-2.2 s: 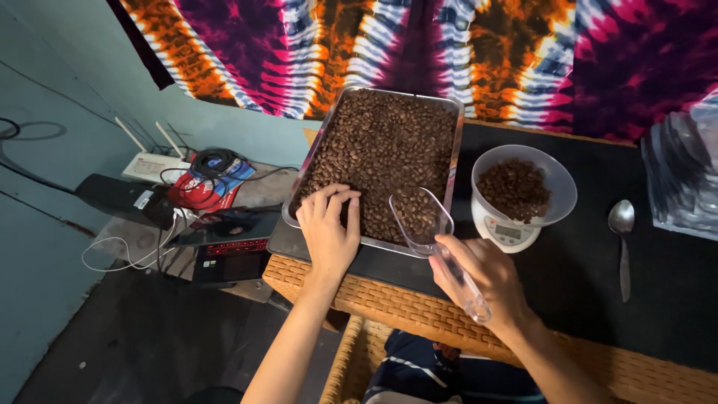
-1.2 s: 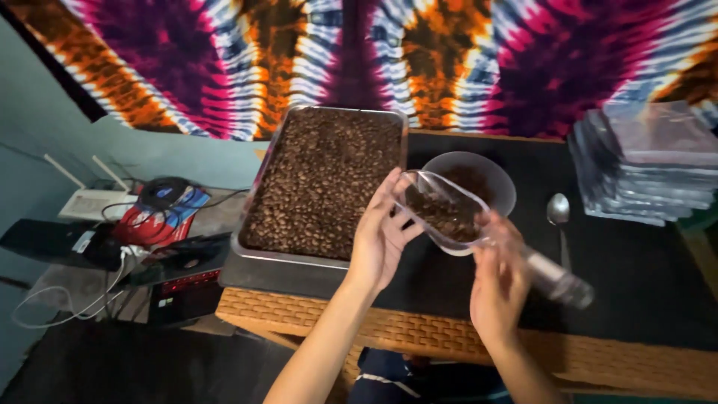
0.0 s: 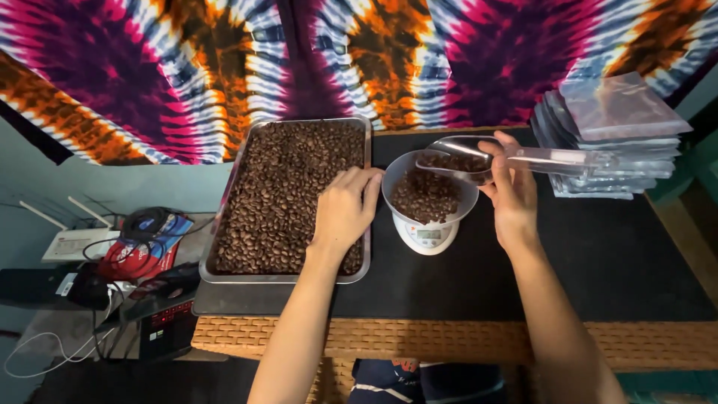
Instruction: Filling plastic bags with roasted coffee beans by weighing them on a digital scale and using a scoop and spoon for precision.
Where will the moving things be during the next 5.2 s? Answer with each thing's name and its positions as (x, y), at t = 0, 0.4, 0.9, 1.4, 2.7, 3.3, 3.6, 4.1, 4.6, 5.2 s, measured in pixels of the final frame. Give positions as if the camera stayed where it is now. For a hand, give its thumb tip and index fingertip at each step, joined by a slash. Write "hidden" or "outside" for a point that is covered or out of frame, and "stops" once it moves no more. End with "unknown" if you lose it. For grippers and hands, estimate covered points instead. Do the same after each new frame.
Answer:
clear plastic scoop: (494, 162) (487, 163) (501, 162) (507, 166) (531, 162) (531, 169) (536, 165) (531, 158) (490, 147) (496, 163)
right hand: (500, 157)/(501, 135) (506, 158)/(494, 138) (522, 157)/(505, 138) (527, 154)/(505, 143) (550, 152)/(528, 140) (556, 153)/(527, 145) (559, 152)/(535, 144) (546, 147)/(529, 137) (504, 135)/(489, 126) (521, 148)/(493, 139)

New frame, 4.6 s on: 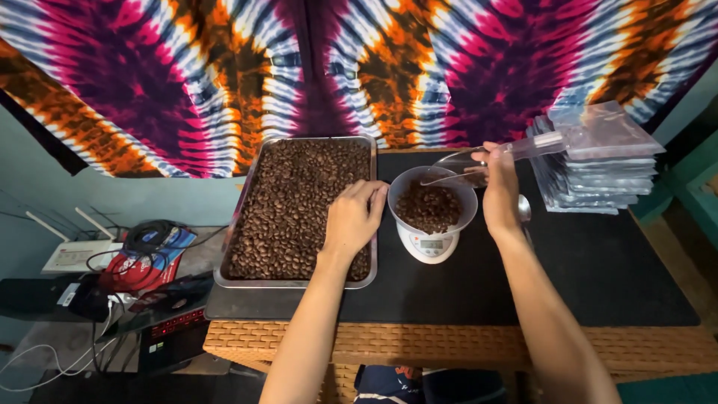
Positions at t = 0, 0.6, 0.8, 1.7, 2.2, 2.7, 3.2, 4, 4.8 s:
clear plastic scoop: (488, 163) (494, 177) (511, 175) (497, 148) (540, 173) (557, 241) (467, 297) (355, 276) (358, 282)
left hand: (384, 188)/(386, 188) (383, 187)/(385, 188) (384, 188)/(385, 188) (384, 188)/(385, 188) (386, 190)/(387, 190) (428, 264)/(419, 244) (390, 301)/(387, 290) (302, 267)/(290, 247) (301, 269)/(295, 252)
right hand: (500, 152)/(487, 144) (516, 163)/(490, 156) (531, 162)/(508, 153) (501, 143)/(489, 131) (559, 169)/(540, 151) (586, 244)/(563, 217) (491, 311)/(482, 274) (358, 294)/(362, 270) (374, 304)/(376, 287)

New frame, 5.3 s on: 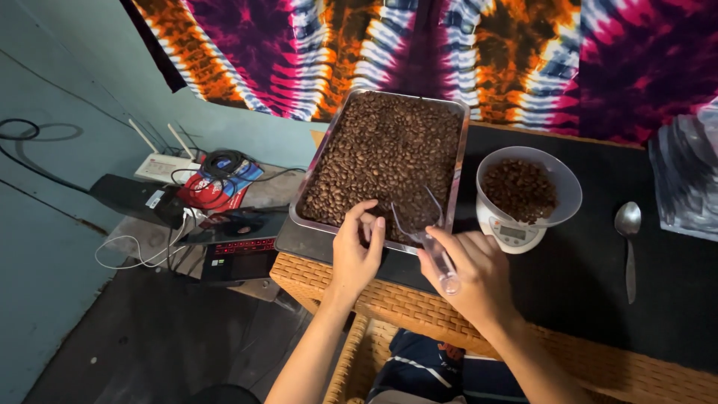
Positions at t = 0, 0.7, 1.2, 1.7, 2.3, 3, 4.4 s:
clear plastic scoop: (425, 232) (436, 233) (503, 268) (643, 248) (668, 194) (650, 186) (677, 159)
left hand: (380, 221)/(376, 204) (393, 229)/(395, 221) (443, 238)/(456, 212) (515, 271)/(516, 236) (457, 241)/(458, 228) stops
right hand: (424, 249)/(429, 232) (440, 264)/(451, 249) (520, 303)/(530, 282) (682, 255)/(661, 230) (712, 185)/(688, 179) (695, 176)/(671, 164) (693, 147)/(688, 140)

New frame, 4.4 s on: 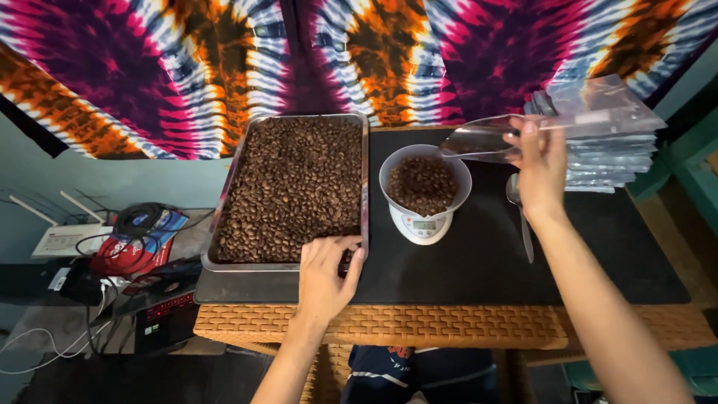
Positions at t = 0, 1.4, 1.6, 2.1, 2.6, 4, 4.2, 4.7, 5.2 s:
clear plastic scoop: (525, 135) (511, 144) (513, 143) (413, 152) (331, 185) (317, 193) stops
silvery plastic zip pouch: (604, 104) (604, 104) (604, 104) (604, 104) (604, 104) (604, 104) (604, 104) (614, 102) (504, 279)
left hand: (361, 251)/(361, 241) (351, 248)/(355, 243) (351, 248)/(354, 245) (347, 245)/(321, 215) (317, 253)/(324, 247) (589, 179)/(572, 161) (579, 174)/(562, 170) (561, 188)/(560, 189) (468, 220)/(464, 209)
right hand: (531, 123)/(529, 118) (527, 129)/(515, 127) (530, 129)/(520, 127) (433, 127)/(423, 136) (326, 155)/(330, 157) (619, 165)/(622, 149) (612, 143)/(619, 118) (655, 121)/(642, 118) (550, 222)/(571, 216)

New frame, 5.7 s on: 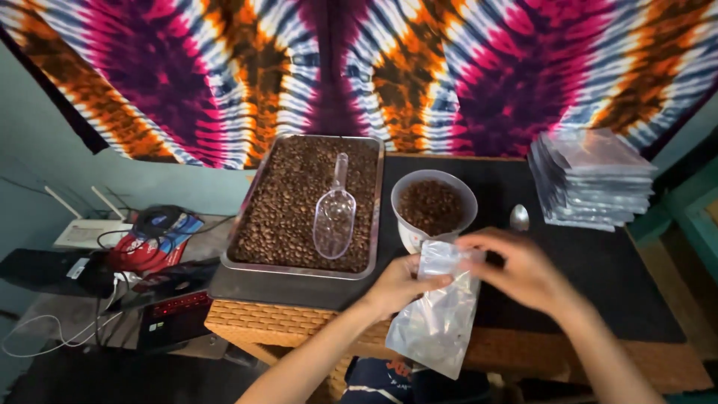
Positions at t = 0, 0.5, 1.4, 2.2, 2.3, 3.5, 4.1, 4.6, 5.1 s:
silvery plastic zip pouch: (438, 309) (437, 310) (428, 315) (424, 312) (421, 302) stops
metal spoon: (521, 229) (521, 229) (521, 229) (542, 178) (520, 159) (460, 199) (459, 204) (458, 203) (462, 210)
left hand: (457, 281)/(449, 271) (453, 276)/(448, 260) (436, 264)/(464, 276) (431, 259)/(463, 279) (427, 254)/(459, 275) (415, 217)/(461, 247) stops
right hand: (472, 258)/(462, 239) (444, 270)/(459, 263) (520, 258)/(540, 247) (568, 203)/(570, 204) (547, 187)/(547, 184) (498, 194)/(487, 200) (491, 193)/(479, 205) (494, 191)/(484, 202) (505, 198)/(493, 208)

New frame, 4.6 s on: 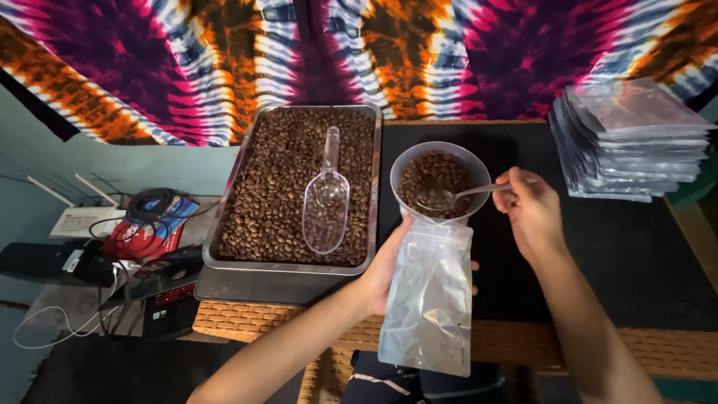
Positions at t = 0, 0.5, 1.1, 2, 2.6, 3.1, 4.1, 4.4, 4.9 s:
metal spoon: (468, 192) (473, 203) (472, 193) (474, 183) (474, 201) (479, 196) (469, 186) (470, 187) (479, 211)
right hand: (511, 167)/(498, 181) (524, 176)/(509, 188) (512, 166)/(503, 181) (518, 167)/(507, 175) (512, 169)/(503, 181) (528, 165)/(512, 182) (513, 169)/(502, 180) (518, 167)/(507, 179) (516, 174)/(494, 191)

